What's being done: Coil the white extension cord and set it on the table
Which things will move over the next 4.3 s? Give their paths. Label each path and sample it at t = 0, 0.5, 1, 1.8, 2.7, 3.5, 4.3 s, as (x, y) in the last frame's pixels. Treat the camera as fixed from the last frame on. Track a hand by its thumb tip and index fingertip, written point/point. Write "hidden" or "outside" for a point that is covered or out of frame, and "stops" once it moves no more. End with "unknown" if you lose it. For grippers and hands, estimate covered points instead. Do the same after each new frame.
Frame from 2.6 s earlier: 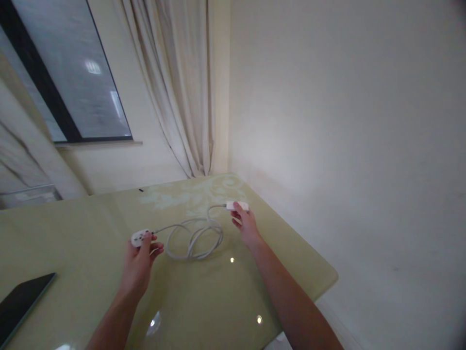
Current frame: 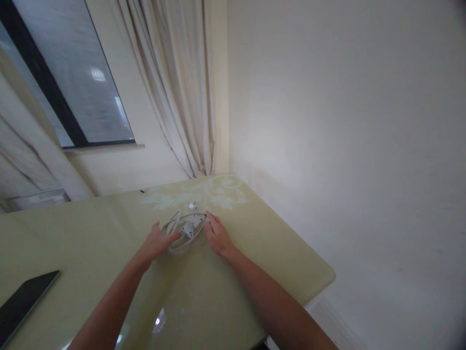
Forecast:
white extension cord: (186, 229) (154, 231) (141, 229) (110, 225) (112, 226) (193, 225) (195, 227)
left hand: (180, 232)/(161, 222) (143, 233)/(139, 227) unknown
right hand: (204, 223)/(204, 211) (203, 225)/(205, 213) (200, 227)/(203, 219) (183, 279)/(177, 275) (180, 279)/(191, 274) (212, 217)/(208, 217) (222, 216)/(223, 220)

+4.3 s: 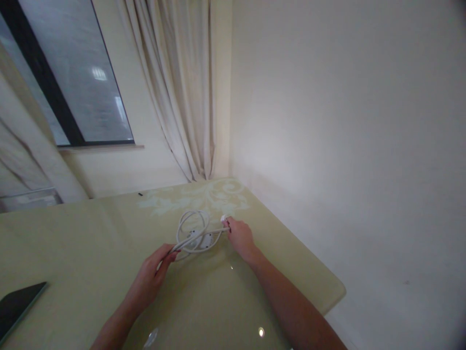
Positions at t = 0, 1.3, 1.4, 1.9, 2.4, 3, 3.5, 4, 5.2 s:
white extension cord: (198, 235) (204, 253) (206, 251) (215, 248) (210, 243) (196, 240) (196, 239) (197, 236) (182, 276)
left hand: (176, 253)/(178, 255) (215, 214)/(211, 218) (216, 212)/(212, 217) (233, 236)/(229, 225) (200, 210)/(197, 218) (177, 244)/(160, 234) (178, 244)/(174, 245) (189, 248)/(168, 227) (202, 247)/(206, 239)
right hand: (224, 223)/(225, 227) (222, 215)/(212, 219) (219, 217)/(213, 218) (222, 218)/(222, 214) (220, 219)/(217, 219) (253, 204)/(245, 209) (244, 205)/(238, 213) (219, 223)/(220, 225) (205, 238)/(203, 227)

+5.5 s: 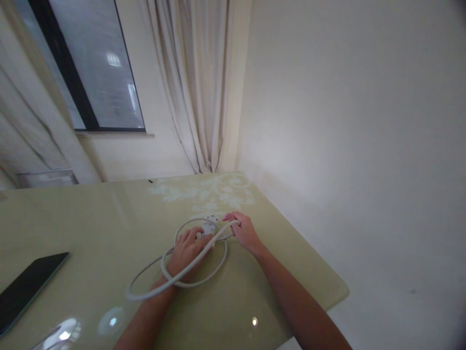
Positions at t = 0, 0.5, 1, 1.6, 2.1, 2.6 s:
white extension cord: (194, 257) (215, 240) (214, 241) (208, 237) (217, 238) (223, 234)
left hand: (207, 245)/(211, 237) (199, 258)/(209, 248) (199, 247)/(199, 248) (198, 243)/(204, 238) (179, 237)/(173, 252) (159, 229)/(161, 244)
right hand: (227, 215)/(222, 221) (241, 209)/(243, 216) (225, 219)/(231, 204) (219, 241)/(211, 221) (227, 221)/(226, 221) (247, 212)/(246, 215)

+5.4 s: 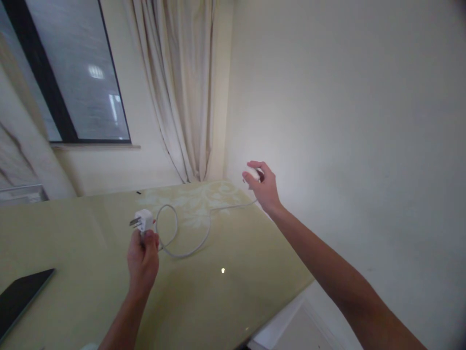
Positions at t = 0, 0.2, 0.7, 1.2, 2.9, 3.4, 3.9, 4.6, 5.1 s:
white extension cord: (189, 233) (196, 234) (183, 226) (175, 227) (185, 246) (185, 243) (193, 249) (188, 239) (181, 250)
left hand: (152, 230)/(156, 225) (168, 230)/(174, 228) (175, 234)/(176, 239) (171, 231)/(173, 240) unknown
right hand: (245, 173)/(248, 166) (214, 202)/(222, 191) (178, 226)/(183, 208) (188, 206)/(184, 211) (298, 229)/(293, 225) (305, 217)/(303, 213) (296, 218)/(297, 224) (206, 227)/(186, 244) (256, 203)/(259, 214)

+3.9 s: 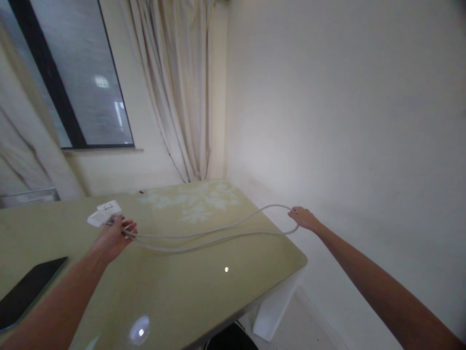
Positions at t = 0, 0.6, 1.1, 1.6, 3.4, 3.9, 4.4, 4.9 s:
white extension cord: (189, 241) (182, 229) (177, 240) (194, 246) (181, 217) (192, 226) (189, 219) (182, 222)
left hand: (125, 220)/(124, 218) (115, 194)/(112, 203) (102, 219)/(103, 224) unknown
right hand: (289, 212)/(290, 218) (200, 220)/(182, 236) (250, 198)/(253, 208) (247, 201)/(251, 205) (217, 175)/(224, 183) (200, 173)/(205, 184) (183, 208)/(195, 214) (227, 185)/(236, 194)

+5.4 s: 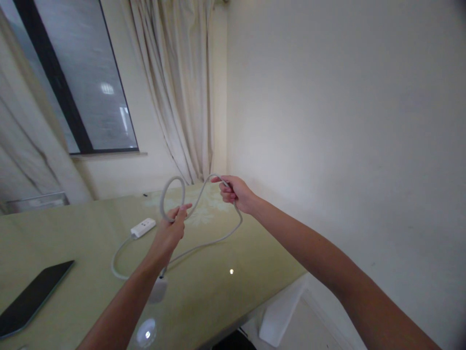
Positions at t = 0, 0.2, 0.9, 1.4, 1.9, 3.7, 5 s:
white extension cord: (186, 222) (186, 229) (199, 206) (183, 214) (163, 226) (205, 220) (214, 211)
left hand: (188, 206)/(191, 208) (202, 216)/(197, 210) (185, 208)/(179, 208) (160, 173)/(160, 176) (116, 167)/(105, 167) (189, 205)/(180, 203) (217, 220)/(222, 225)
right hand: (219, 178)/(213, 182) (203, 182)/(199, 188) (211, 186)/(210, 196) (202, 225)/(193, 213) (220, 215)/(220, 218) (181, 209)/(191, 204) (207, 148)/(211, 159)

